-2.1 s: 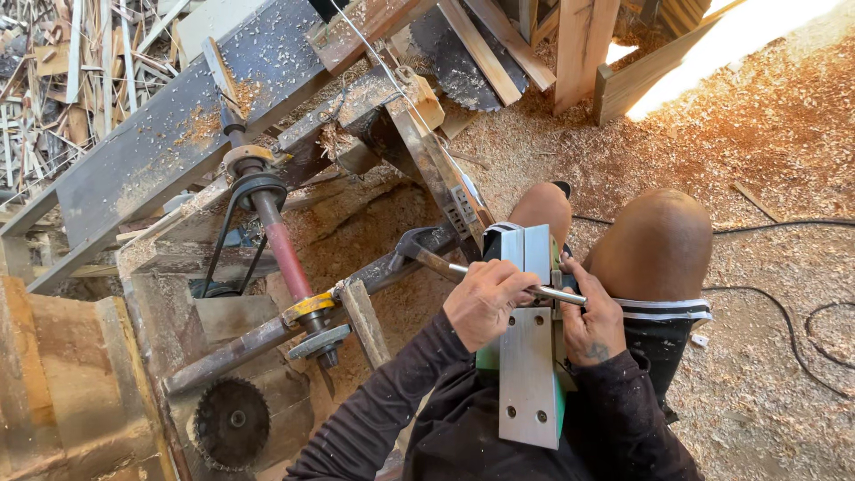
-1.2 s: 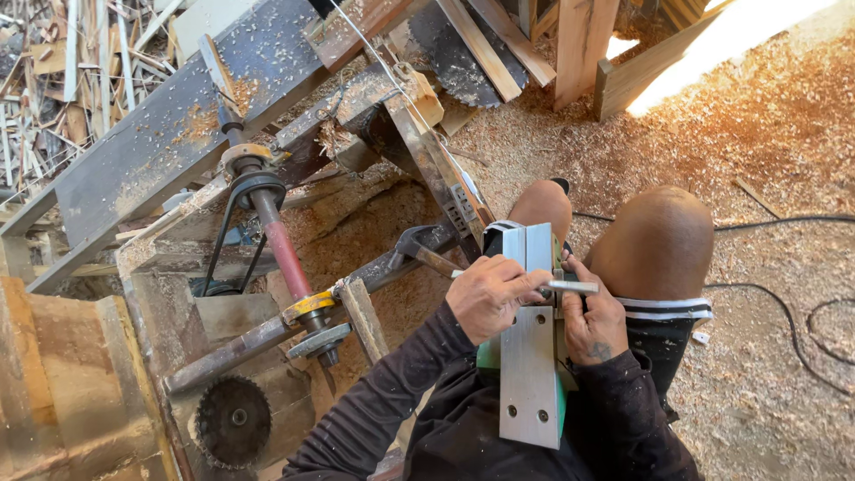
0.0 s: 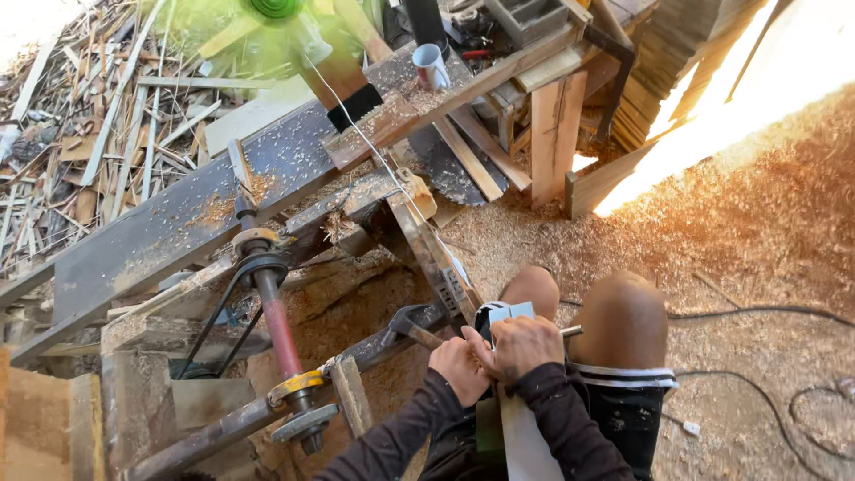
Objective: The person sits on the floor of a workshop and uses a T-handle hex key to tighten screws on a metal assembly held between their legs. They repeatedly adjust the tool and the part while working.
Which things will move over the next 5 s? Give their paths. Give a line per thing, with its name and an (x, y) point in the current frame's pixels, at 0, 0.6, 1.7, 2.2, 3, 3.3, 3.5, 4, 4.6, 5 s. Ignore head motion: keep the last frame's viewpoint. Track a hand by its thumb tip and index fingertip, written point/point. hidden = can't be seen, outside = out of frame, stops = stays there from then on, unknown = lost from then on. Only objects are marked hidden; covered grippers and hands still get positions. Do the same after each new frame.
green electric planer with silver sole: (524, 408) (510, 426) (523, 432) (503, 442) (511, 432) (508, 437) (509, 437) (511, 429) (514, 428) (520, 434)
steel T-handle socket wrench: (514, 342) (494, 351) (515, 374) (489, 385) (493, 377) (491, 377) (494, 382) (531, 374) (499, 363) (500, 380)
left hand: (490, 360)/(483, 362) (471, 374)/(460, 382) (491, 424)/(480, 415) (468, 457)/(470, 434) (488, 407)/(485, 376) (485, 402)/(485, 366) (508, 393)/(505, 369) (544, 374)/(516, 351) (518, 348)/(510, 343) (536, 390)/(507, 374)
right hand: (468, 334)/(504, 348) (455, 361)/(475, 365) (480, 370)/(501, 375) (454, 403)/(476, 399) (512, 377)/(523, 348) (528, 386)/(527, 362) (533, 388)/(532, 365) (535, 382)/(536, 361) (535, 378)/(535, 357) (544, 379)/(539, 358)

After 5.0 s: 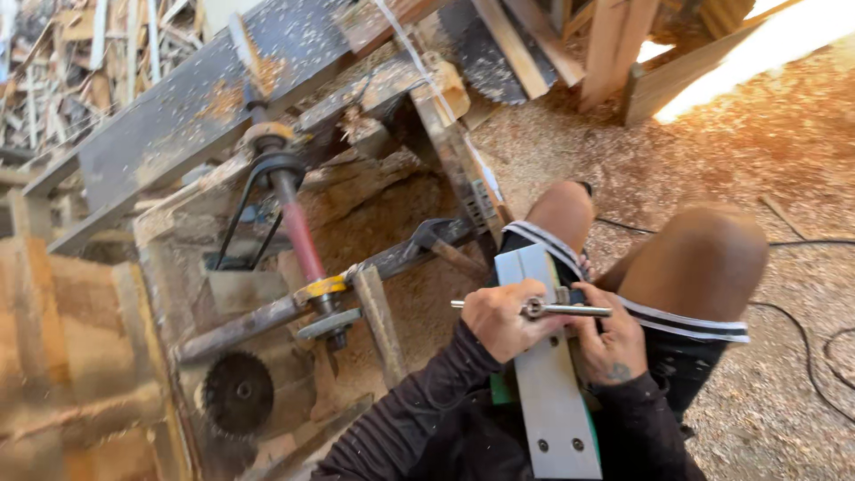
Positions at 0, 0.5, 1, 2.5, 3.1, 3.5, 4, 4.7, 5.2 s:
steel T-handle socket wrench: (532, 309) (353, 274) (377, 260) (386, 272) stops
left hand: (573, 323)/(540, 302) (361, 268)/(351, 254) (385, 257)/(378, 241) (504, 327)/(510, 321) (498, 326)/(503, 322) (503, 328)/(506, 323) (534, 329)/(540, 318) (540, 322)/(543, 317) (525, 314)/(520, 308)
right hand: (580, 309)/(577, 286) (579, 300)/(576, 279) (579, 297)/(579, 277) (532, 315)/(546, 306) (529, 321)/(537, 313) (561, 305)/(568, 280) (571, 312)/(576, 284) stops

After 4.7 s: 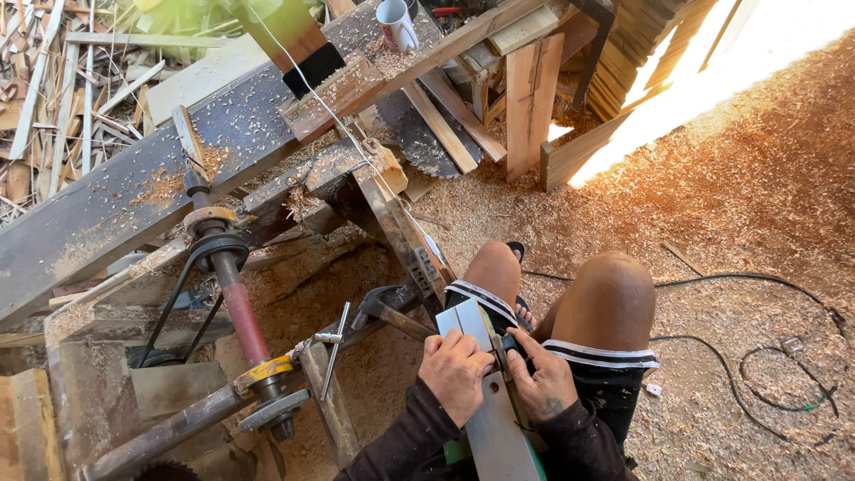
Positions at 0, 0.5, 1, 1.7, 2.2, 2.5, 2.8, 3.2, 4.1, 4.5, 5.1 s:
steel T-handle socket wrench: (335, 341) (335, 341) (331, 335) (439, 358) (467, 350) (479, 340) (471, 342) (461, 358) (473, 349) (470, 362) (494, 369)
left hand: (485, 371)/(488, 366) (471, 365)/(466, 360) (343, 344)/(325, 319) (457, 373)/(466, 362) (465, 384)/(478, 381) (484, 367)/(496, 317) (482, 355)/(485, 321) (443, 361)/(480, 342) (469, 390)/(481, 340) (470, 369)/(465, 317) (489, 374)/(484, 343)
right hand: (511, 355)/(511, 329) (514, 353)/(516, 328) (512, 347)/(512, 322) (507, 351)/(507, 328) (510, 358)/(510, 334) (508, 357)/(509, 332) (498, 367)/(491, 333) (470, 373)/(469, 354) stops

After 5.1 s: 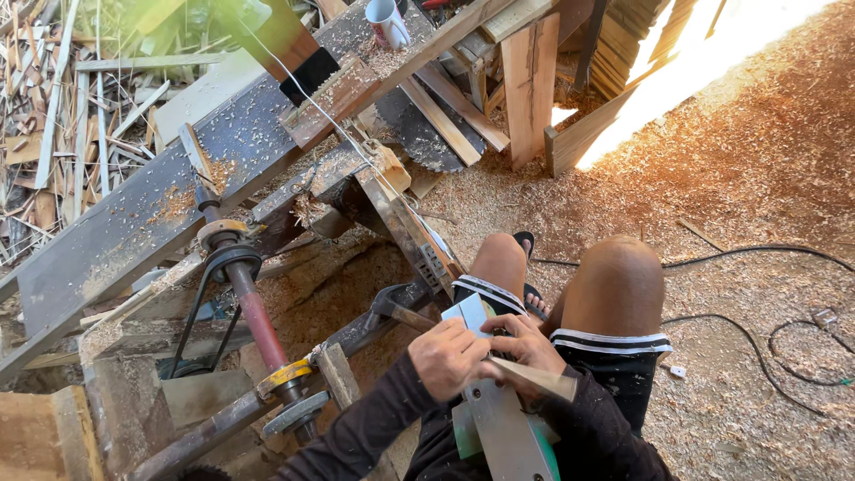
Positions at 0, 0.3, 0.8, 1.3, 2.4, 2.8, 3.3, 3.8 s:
steel T-handle socket wrench: (501, 363) (487, 343) (478, 351) (475, 351) (429, 352) (433, 371) (437, 368) (440, 365)
left hand: (499, 368)/(492, 337) (476, 343)/(490, 299) (500, 368)/(487, 336) (445, 378)/(467, 339) (437, 361)/(441, 344) (424, 390)/(449, 387) (436, 398)/(441, 396) (441, 394)/(446, 386)
right hand: (488, 370)/(479, 348) (486, 376)/(480, 348) (492, 371)/(477, 344) (485, 370)/(480, 347) (510, 362)/(509, 317) (518, 359)/(507, 324) (491, 367)/(502, 333) (492, 366)/(504, 332)

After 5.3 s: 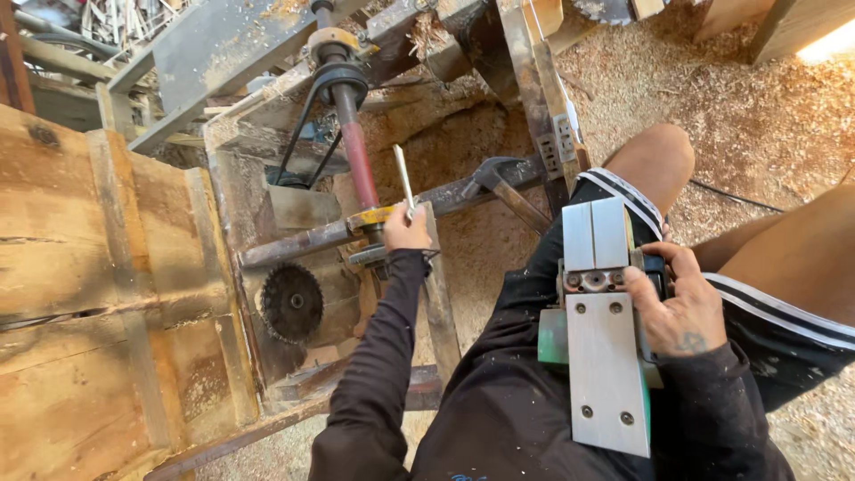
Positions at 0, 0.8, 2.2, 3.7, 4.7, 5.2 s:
green electric planer with silver sole: (601, 323) (600, 322) (607, 321) (607, 326) (623, 328) (607, 343)
steel T-handle socket wrench: (409, 207) (434, 213) (568, 200) (684, 264) (728, 296) (763, 297)
left hand: (423, 191)/(416, 189) (446, 213)/(430, 195) (568, 218)/(562, 205) (574, 276)/(572, 279) (548, 128)/(560, 136) (654, 261)/(643, 250)
right hand: (628, 275)/(647, 253) (647, 269)/(653, 252) (661, 285)/(653, 246) (645, 276)/(665, 262) (715, 286)/(697, 282) (737, 269)/(737, 280)

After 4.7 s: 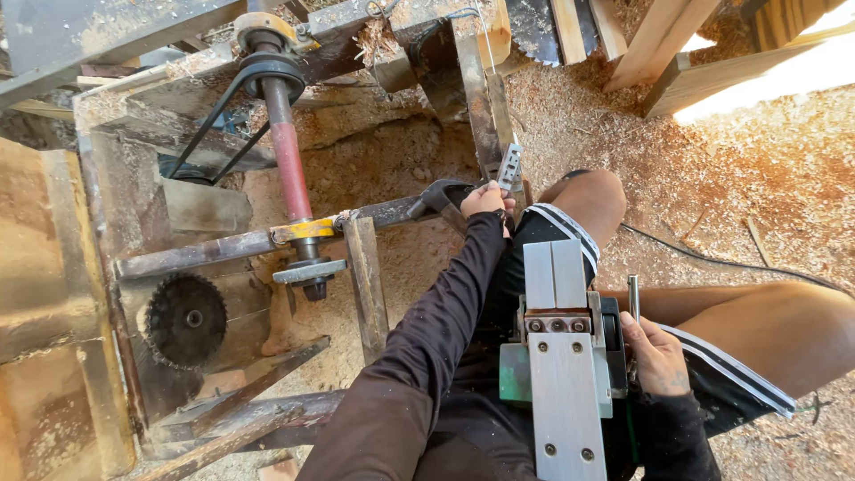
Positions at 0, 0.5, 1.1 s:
green electric planer with silver sole: (561, 358) (562, 383) (562, 383)
steel T-handle socket wrench: (635, 325) (669, 332) (560, 278)
left hand: (494, 162)/(504, 171) (599, 305)/(587, 292) (540, 238)/(561, 262)
right hand: (626, 316)/(610, 311) (652, 308)/(649, 316) (623, 326)/(689, 308)

